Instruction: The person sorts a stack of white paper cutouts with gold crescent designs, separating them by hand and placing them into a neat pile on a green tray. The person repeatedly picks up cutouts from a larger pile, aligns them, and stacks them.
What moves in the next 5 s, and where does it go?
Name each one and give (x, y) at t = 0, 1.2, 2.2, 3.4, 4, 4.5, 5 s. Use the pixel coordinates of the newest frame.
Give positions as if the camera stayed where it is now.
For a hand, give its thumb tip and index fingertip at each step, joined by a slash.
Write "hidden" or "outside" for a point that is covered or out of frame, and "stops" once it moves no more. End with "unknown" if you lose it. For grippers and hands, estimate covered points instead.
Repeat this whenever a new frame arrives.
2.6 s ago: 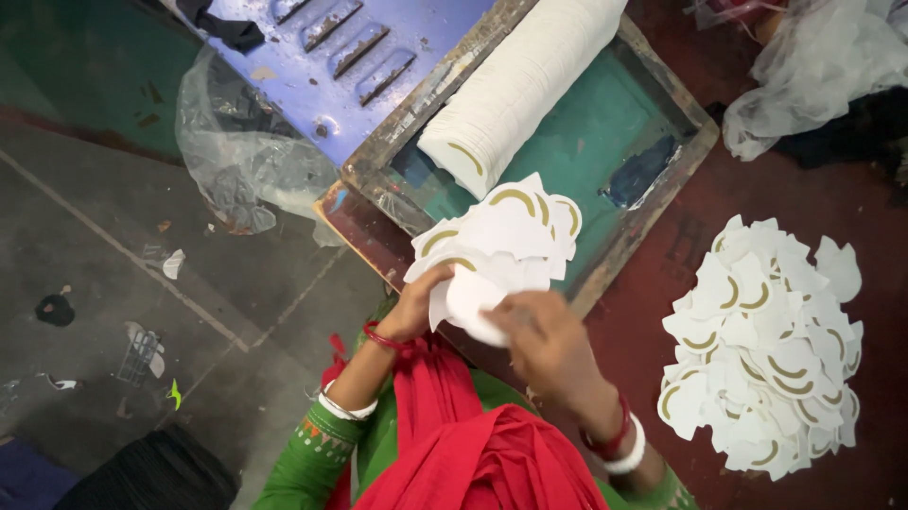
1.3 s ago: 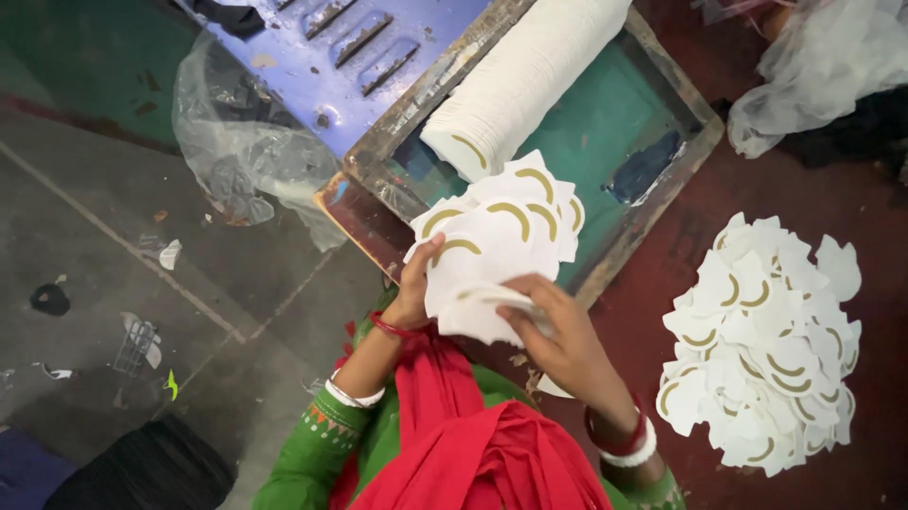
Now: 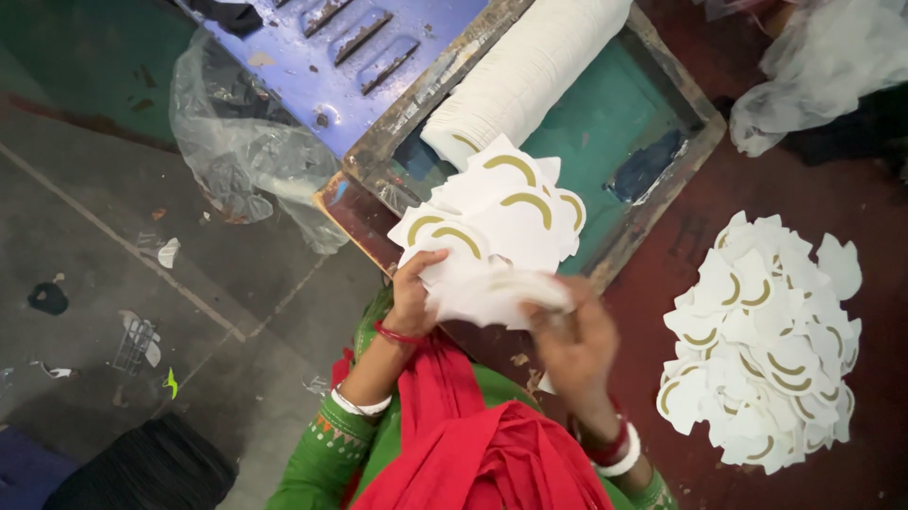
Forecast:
bunch of white paper cutouts with gold crescents: (480, 220) (472, 235) (476, 218) (501, 239) (494, 232) (503, 239) (507, 258)
small sorted stack of white paper cutouts: (504, 297) (525, 255) (471, 310) (479, 329) (526, 341) (532, 280) (526, 326)
left hand: (440, 252)/(459, 247) (448, 263)/(468, 237) (366, 229)/(465, 218) (451, 243)/(483, 228) (471, 251)/(474, 223) (477, 275)/(486, 238) (484, 261)/(499, 239)
right hand: (525, 307)/(551, 275) (534, 259)/(552, 230) (496, 324)/(498, 299) (525, 349)/(500, 325) (556, 374)/(554, 373) (549, 309)/(553, 287) (552, 327)/(527, 302)

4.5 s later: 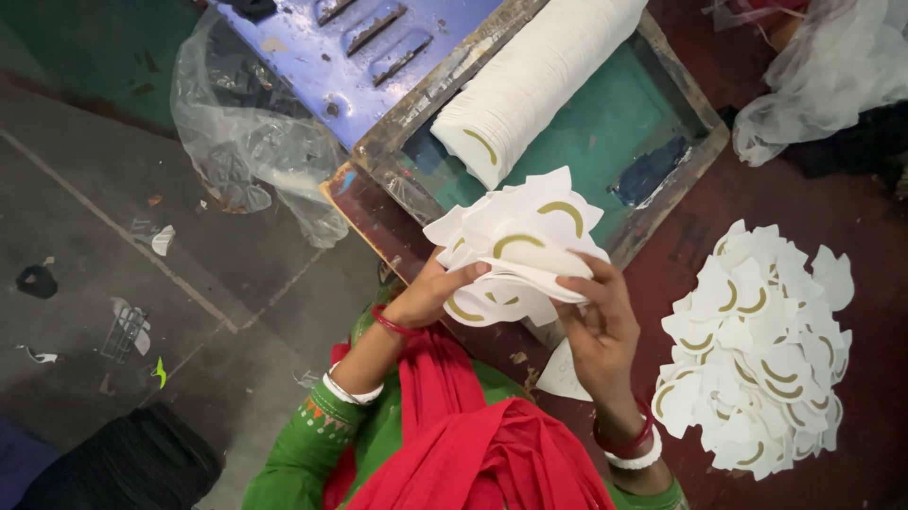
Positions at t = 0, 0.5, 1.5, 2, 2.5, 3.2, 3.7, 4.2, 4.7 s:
bunch of white paper cutouts with gold crescents: (511, 234) (514, 253) (451, 234) (448, 235) (464, 239) (469, 235) (473, 232) (496, 239) (479, 233)
small sorted stack of white paper cutouts: (542, 273) (535, 318) (578, 228) (558, 220) (568, 228) (562, 219) stops
left hand: (484, 268)/(494, 232) (492, 254)/(506, 234) (428, 248)/(433, 220) (423, 251)/(427, 222) (444, 253)/(448, 220) (461, 254)/(466, 224) (461, 248)/(462, 214) (473, 237)/(488, 225) (464, 228)/(481, 220)
right hand: (555, 305)/(561, 283) (559, 322)/(535, 295) (601, 222)/(601, 202) (561, 217)/(590, 188) (554, 223)/(552, 192) (507, 232)/(512, 223) (561, 245)/(563, 232) (586, 245)/(581, 236) (564, 244)/(573, 233)

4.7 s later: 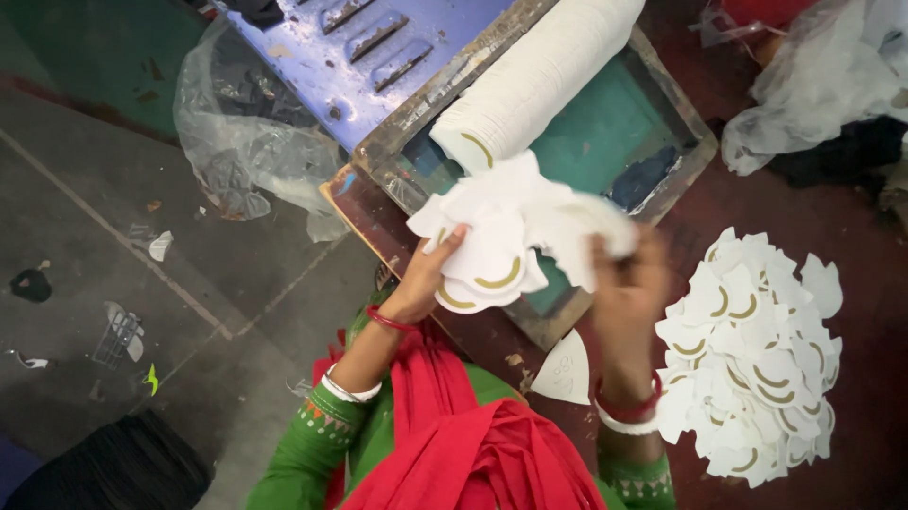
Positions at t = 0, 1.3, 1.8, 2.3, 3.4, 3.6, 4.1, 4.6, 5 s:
bunch of white paper cutouts with gold crescents: (480, 238) (480, 218) (514, 256) (513, 250) (511, 204) (470, 191) (480, 209) (549, 259) (498, 272)
left hand: (465, 233)/(481, 226) (448, 219)/(463, 199) (494, 221)/(519, 238) (490, 215)/(518, 231) (488, 217)/(500, 199) (460, 212)/(463, 188) (471, 225)/(468, 197) (463, 262)/(510, 225) (447, 233)/(515, 245)
right hand: (563, 248)/(573, 238) (640, 250)/(648, 233) (508, 285)/(484, 265) (514, 286)/(511, 265) (494, 345)/(467, 326) (660, 240)/(674, 222) (590, 227)/(600, 208) (571, 246)/(567, 226) (520, 292)/(509, 235)

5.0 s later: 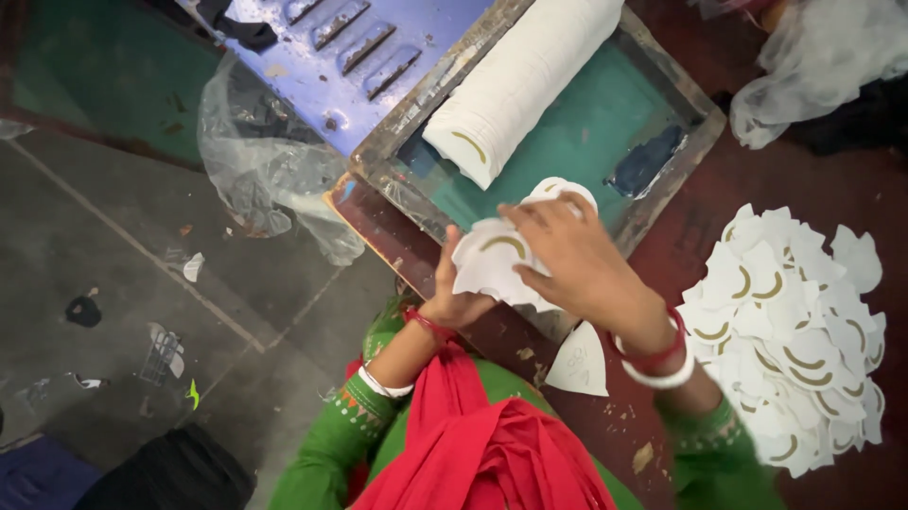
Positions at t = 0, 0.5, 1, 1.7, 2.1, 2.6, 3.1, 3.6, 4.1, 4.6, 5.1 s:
bunch of white paper cutouts with gold crescents: (499, 262) (499, 246) (497, 247) (504, 251) (491, 253) (485, 254) (480, 254) (485, 251) (469, 242) (483, 242) (507, 250)
left hand: (447, 227)/(518, 233) (435, 254)/(496, 231) (418, 239)/(494, 215) (447, 228)/(502, 221) (441, 233)/(504, 225) (414, 233)/(485, 224) (421, 240)/(487, 227) (421, 224)/(488, 218) (449, 228)/(477, 217) (425, 228)/(486, 221) (464, 230)/(505, 226)
right hand: (520, 281)/(504, 225) (496, 264)/(506, 228) (544, 286)/(547, 276) (624, 249)/(635, 237) (509, 255)/(510, 226) (545, 282)/(538, 266) (485, 258)/(497, 223) (529, 280)/(524, 259) (549, 269)/(549, 246) (510, 254)/(524, 232) (536, 227)/(533, 212)

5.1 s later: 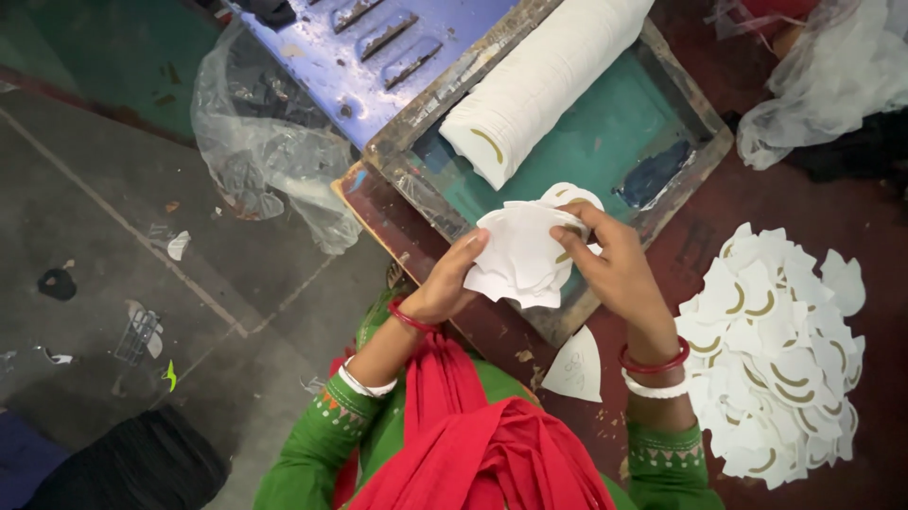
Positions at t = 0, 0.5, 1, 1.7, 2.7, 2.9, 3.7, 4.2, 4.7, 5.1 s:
bunch of white paper cutouts with gold crescents: (521, 252) (493, 255) (511, 262) (549, 262) (556, 236) (561, 236) (566, 244) (561, 248) (572, 234) (564, 238)
left hand: (479, 230)/(519, 229) (466, 217)/(501, 206) (473, 215)/(524, 221) (547, 264)/(561, 221) (537, 250)/(541, 171) (537, 262)/(562, 185) (541, 269)/(571, 190) (569, 276)/(574, 201) (573, 285)/(611, 191) (552, 255)/(585, 193)
right hand: (553, 231)/(551, 216) (647, 207)/(655, 180) (536, 240)/(536, 221) (569, 276)/(569, 253) (562, 255)/(573, 218) (559, 272)/(572, 232) (561, 266)/(603, 229) (552, 264)/(601, 212) (535, 263)/(578, 217) (550, 253)/(574, 222)

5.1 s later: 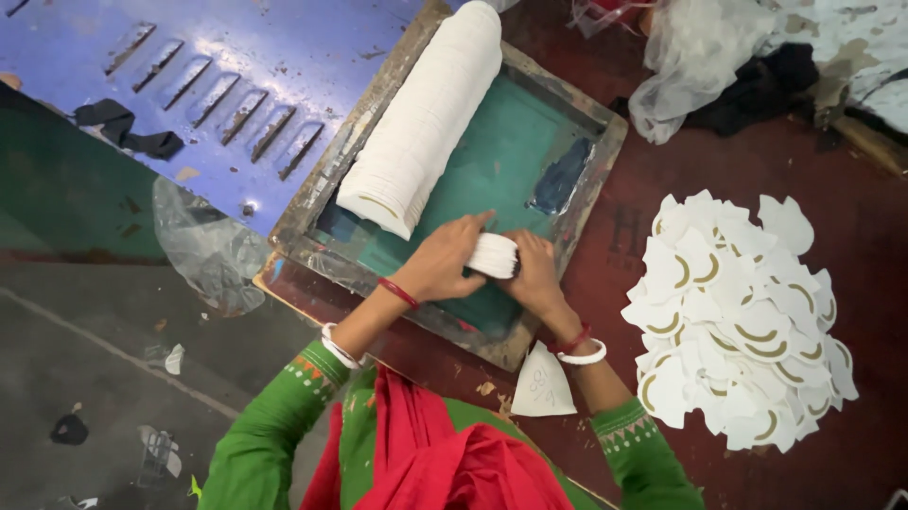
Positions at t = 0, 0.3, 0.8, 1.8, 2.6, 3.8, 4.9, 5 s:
bunch of white paper cutouts with gold crescents: (492, 255) (497, 255) (495, 243) (496, 228) (452, 255) (374, 216) hidden hidden
left hand: (483, 275)/(491, 210) (510, 287)/(503, 195) (484, 258)/(478, 184) (481, 255)/(486, 207) (428, 274)/(438, 221) (349, 234)/(332, 176) (471, 331)/(474, 287) (527, 367)/(542, 321)
right hand: (488, 271)/(500, 236) (483, 269)/(505, 226) (492, 264)/(508, 215) (494, 255)/(511, 215) (464, 274)/(470, 235) (381, 236)/(431, 195) (777, 324)/(801, 334) (801, 346)/(800, 361)

